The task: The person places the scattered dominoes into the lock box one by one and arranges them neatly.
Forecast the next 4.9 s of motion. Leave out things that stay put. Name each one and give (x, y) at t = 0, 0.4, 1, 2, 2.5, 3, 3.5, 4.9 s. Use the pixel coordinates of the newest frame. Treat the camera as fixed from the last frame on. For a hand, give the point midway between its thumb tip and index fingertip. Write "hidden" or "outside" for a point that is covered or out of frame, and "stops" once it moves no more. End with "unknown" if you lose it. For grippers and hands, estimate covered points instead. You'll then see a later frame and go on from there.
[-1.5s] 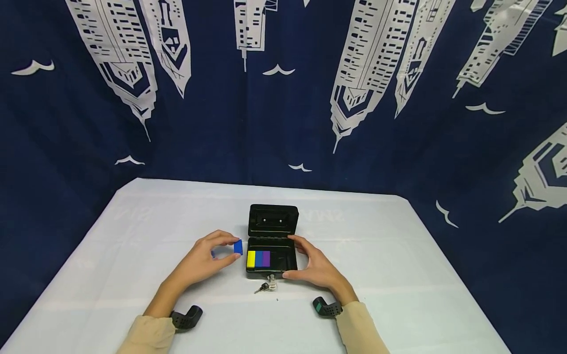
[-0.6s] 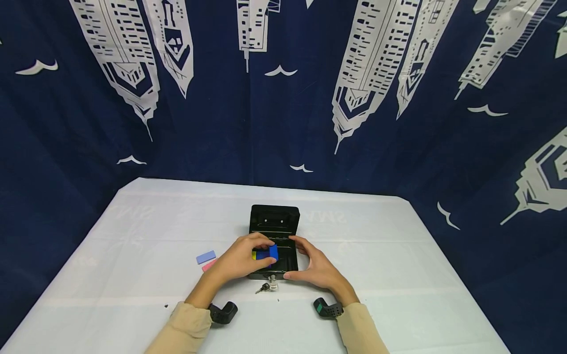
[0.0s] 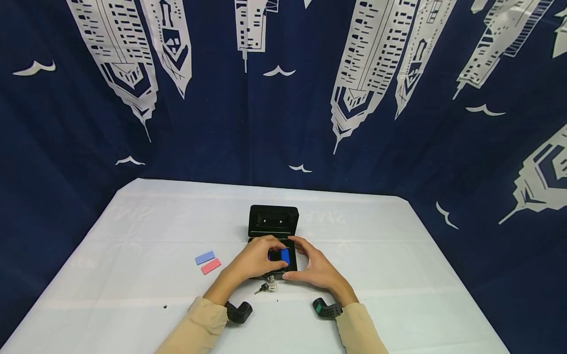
left hand: (292, 256) (297, 258) (296, 259) (298, 258) (297, 259) (298, 259) (297, 256) (258, 243)

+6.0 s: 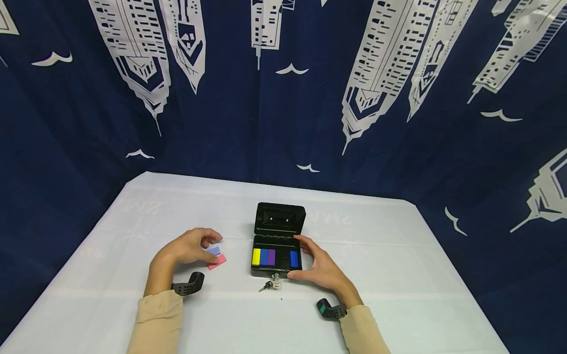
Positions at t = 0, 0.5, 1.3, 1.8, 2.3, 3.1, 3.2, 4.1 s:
pink domino: (217, 262) (220, 255) (232, 246) (235, 243) (237, 238) (241, 239) (241, 238) (248, 237)
light blue domino: (213, 251) (214, 250) (225, 243) (227, 243) stops
left hand: (228, 250) (229, 252) (241, 245) (242, 245) (244, 239) (247, 240) (247, 240) (254, 240)

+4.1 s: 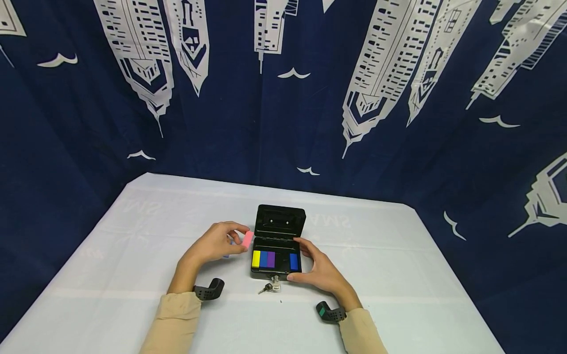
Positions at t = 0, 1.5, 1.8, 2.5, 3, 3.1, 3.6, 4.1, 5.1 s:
pink domino: (248, 239) (264, 248) (266, 249) (273, 251) (283, 254) (284, 255) (286, 256) stops
left hand: (254, 241) (271, 250) (273, 250) (280, 251) (289, 254) (291, 254) (294, 255) (293, 258) (295, 260)

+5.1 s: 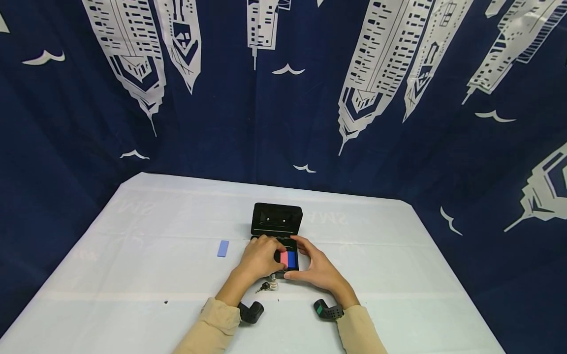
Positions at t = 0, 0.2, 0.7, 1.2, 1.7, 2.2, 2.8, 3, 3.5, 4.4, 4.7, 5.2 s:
left hand: (292, 259) (292, 258) (292, 258) (291, 256) (286, 251) (274, 247) (253, 240) (248, 240) (237, 242) (230, 248) (231, 248) (235, 246)

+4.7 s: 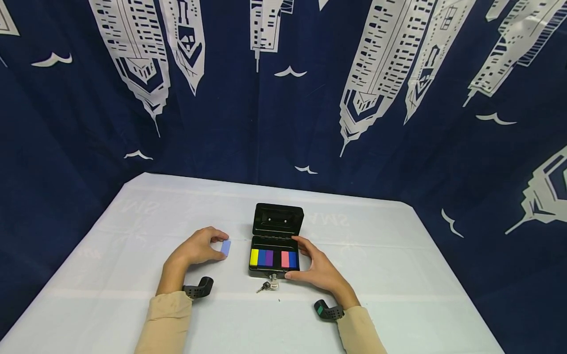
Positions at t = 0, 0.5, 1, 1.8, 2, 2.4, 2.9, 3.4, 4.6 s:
light blue domino: (225, 248) (229, 246) (239, 240) (258, 243) (262, 243) (269, 246) (277, 252) (278, 254) (278, 258)
left hand: (233, 248) (236, 246) (247, 241) (266, 244) (270, 246) (277, 247) (285, 252) (285, 255) (285, 259)

